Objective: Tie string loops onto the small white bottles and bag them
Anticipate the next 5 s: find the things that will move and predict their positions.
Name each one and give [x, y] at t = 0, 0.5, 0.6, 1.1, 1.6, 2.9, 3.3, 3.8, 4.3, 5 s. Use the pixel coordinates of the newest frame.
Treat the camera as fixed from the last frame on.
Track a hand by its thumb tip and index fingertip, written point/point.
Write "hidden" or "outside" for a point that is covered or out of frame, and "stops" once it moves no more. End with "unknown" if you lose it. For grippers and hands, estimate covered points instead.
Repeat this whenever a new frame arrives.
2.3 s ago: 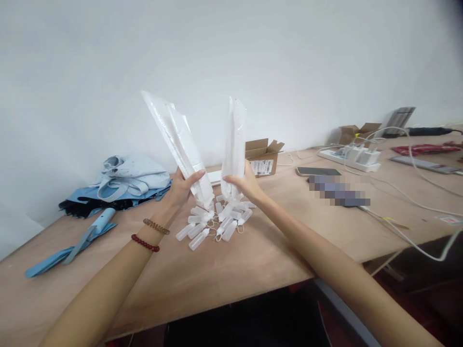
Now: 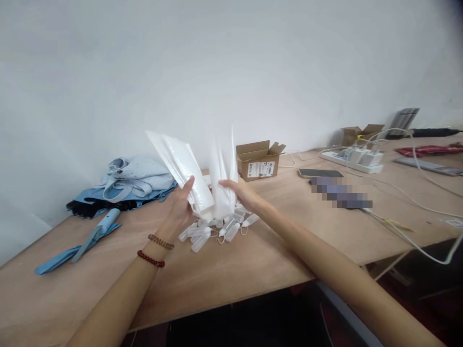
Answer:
stack of white padded mailers: hidden [199, 173] [198, 172] [198, 168] [201, 158] [201, 178] [224, 200] [231, 208] [226, 200] [221, 174]
right hand: [220, 182]/[216, 178] [211, 189]/[205, 183] [209, 191]/[206, 183] [206, 204]/[208, 177] [211, 192]/[221, 166] [216, 189]/[217, 183] [221, 180]/[221, 179] [234, 170]/[237, 170] [226, 181]/[227, 174] [247, 163]/[249, 161]

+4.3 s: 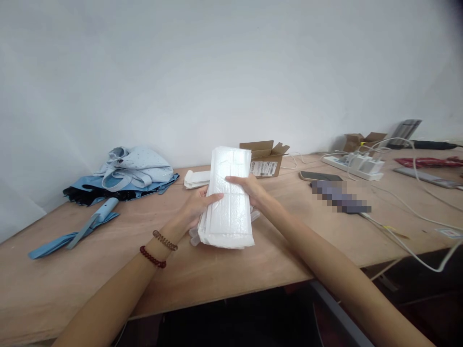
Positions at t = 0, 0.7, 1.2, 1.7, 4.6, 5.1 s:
stack of white padded mailers: [228, 197] [223, 170] [218, 185] [218, 182] [208, 175] [210, 174]
left hand: [225, 195]/[226, 191] [202, 182]/[197, 176] [195, 193]/[196, 183] [195, 189]/[194, 184] [196, 178]/[192, 176] [193, 169]/[187, 167]
right hand: [229, 177]/[229, 171] [251, 161]/[252, 159] [254, 173]/[249, 175] [246, 185]/[244, 183] [232, 186]/[227, 170] [233, 184]/[231, 171]

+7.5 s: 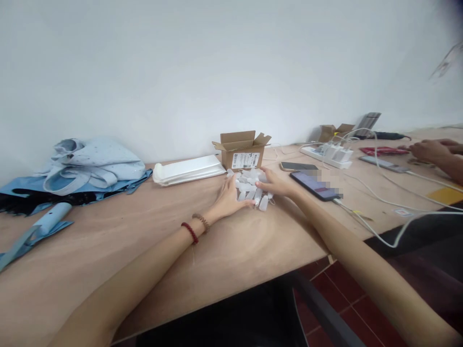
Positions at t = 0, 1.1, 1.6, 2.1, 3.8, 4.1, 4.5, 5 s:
small bunch of white bottles with string loops: hidden hidden hidden [233, 189] [203, 200] stops
left hand: [255, 202]/[242, 173] [214, 204]/[212, 195] [248, 198]/[242, 194] unknown
right hand: [254, 183]/[257, 167] [234, 198]/[222, 195] [251, 179]/[251, 182] [244, 191]/[245, 191] [192, 214]/[194, 207] [196, 212]/[199, 204] stops

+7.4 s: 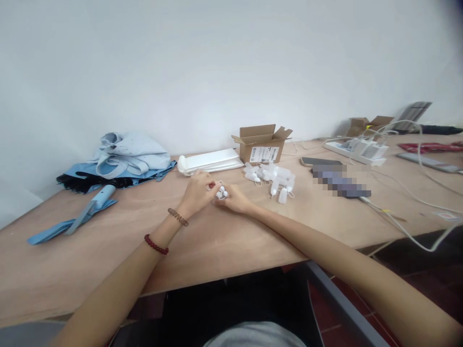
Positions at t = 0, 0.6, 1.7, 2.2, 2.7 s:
left hand: [219, 183]/[216, 191] [221, 182]/[215, 191] [213, 194]/[212, 191] [212, 192]/[206, 195] [214, 194]/[212, 193]

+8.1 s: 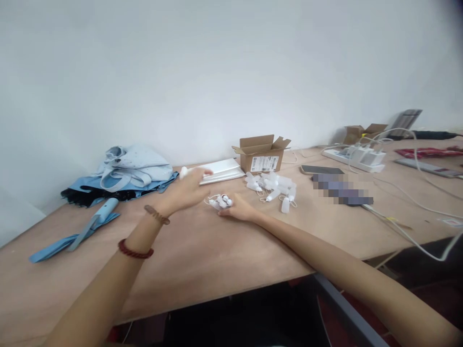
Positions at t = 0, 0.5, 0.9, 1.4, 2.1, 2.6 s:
left hand: [211, 190]/[213, 180] [216, 200]/[210, 210] [190, 185]/[191, 186] [216, 205]/[216, 201] [213, 201]/[212, 202] [213, 200]/[212, 205]

